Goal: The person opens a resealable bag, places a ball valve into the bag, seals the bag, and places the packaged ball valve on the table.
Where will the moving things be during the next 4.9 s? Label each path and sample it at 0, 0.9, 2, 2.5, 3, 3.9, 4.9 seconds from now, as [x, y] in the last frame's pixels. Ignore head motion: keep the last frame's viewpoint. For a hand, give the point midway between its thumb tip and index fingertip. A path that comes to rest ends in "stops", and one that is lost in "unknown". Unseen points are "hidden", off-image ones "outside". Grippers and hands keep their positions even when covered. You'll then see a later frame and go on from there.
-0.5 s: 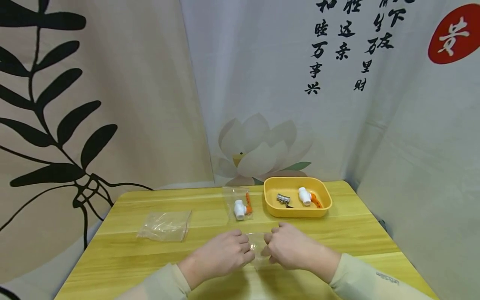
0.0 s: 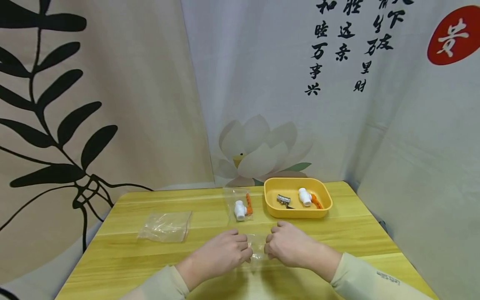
clear resealable plastic bag: [257, 250] [258, 250] [251, 248] [249, 249] [246, 243] [242, 239] [243, 241]
left hand: [244, 260] [245, 262] [238, 254] [239, 250] stops
right hand: [266, 256] [268, 256] [259, 251] [260, 250] [262, 241] [288, 193] [287, 204]

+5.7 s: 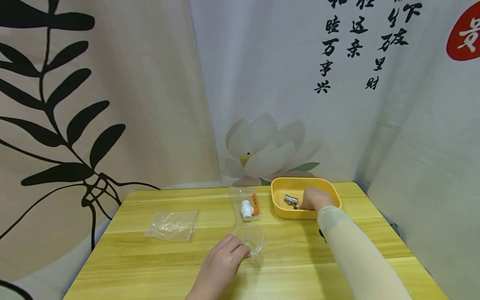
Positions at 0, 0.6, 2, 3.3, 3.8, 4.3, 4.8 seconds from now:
clear resealable plastic bag: [251, 244] [251, 245] [248, 246] [245, 246] [241, 243] stops
metal ball valve with blue handle: [293, 202] [292, 202] [294, 196] [305, 183] [307, 179] [302, 181] [292, 189]
left hand: [246, 253] [247, 254] [245, 256] [241, 257] [236, 255] [230, 250] [230, 249]
right hand: [298, 209] [298, 209] [297, 197] [313, 187] [318, 188] [317, 190] [308, 199]

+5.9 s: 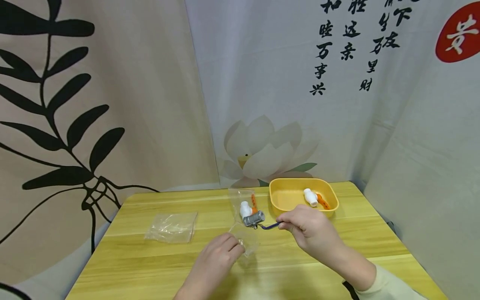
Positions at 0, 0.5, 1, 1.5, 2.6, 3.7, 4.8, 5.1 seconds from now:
clear resealable plastic bag: [245, 242] [250, 248] [253, 251] [254, 253] [256, 255] [257, 256] [254, 253] [253, 253]
metal ball valve with blue handle: [258, 221] [251, 233] [251, 241] [248, 243] hidden hidden [257, 258] [256, 256]
left hand: [235, 249] [240, 250] [244, 251] [247, 255] [251, 257] [250, 256] [248, 253] [246, 252]
right hand: [273, 224] [260, 235] [254, 244] [251, 249] [255, 250] [252, 248] [257, 248] [257, 244]

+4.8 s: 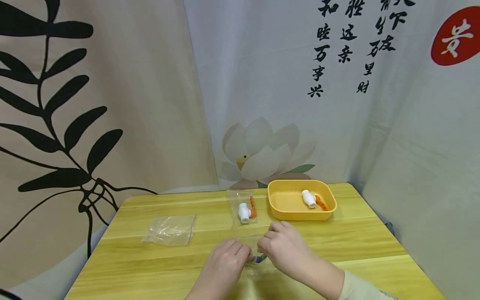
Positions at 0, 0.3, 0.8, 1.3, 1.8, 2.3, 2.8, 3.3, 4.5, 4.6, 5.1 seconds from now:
left hand: [247, 255] [245, 253] [241, 250] [243, 251] [244, 249] [240, 250] [234, 240] [229, 240] [238, 239] stops
right hand: [256, 250] [256, 245] [250, 251] [256, 242] [253, 246] [255, 244] [256, 244] [257, 242] [253, 237] [249, 238] [241, 241]

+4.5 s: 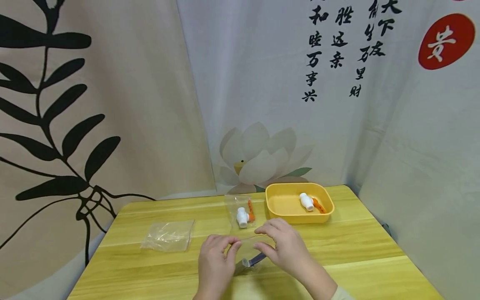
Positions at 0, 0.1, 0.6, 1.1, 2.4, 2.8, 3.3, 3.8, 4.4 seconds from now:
right hand: [251, 240] [246, 241] [239, 244] [239, 244] [239, 244] [241, 244] [243, 245] [245, 244] [250, 245]

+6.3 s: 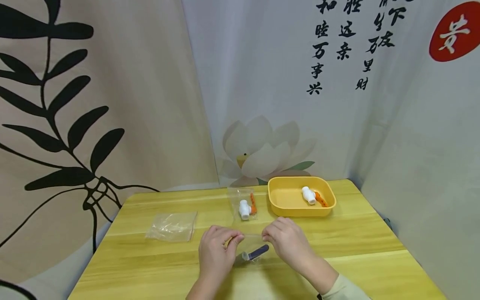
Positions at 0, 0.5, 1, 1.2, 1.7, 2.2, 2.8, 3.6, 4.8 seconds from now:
left hand: [238, 234] [238, 233] [238, 232] [238, 232] [238, 234] [239, 236] [240, 237] [249, 252] [237, 258]
right hand: [259, 236] [262, 234] [266, 233] [267, 233] [268, 236] [267, 240] [262, 242] [254, 242] [269, 235]

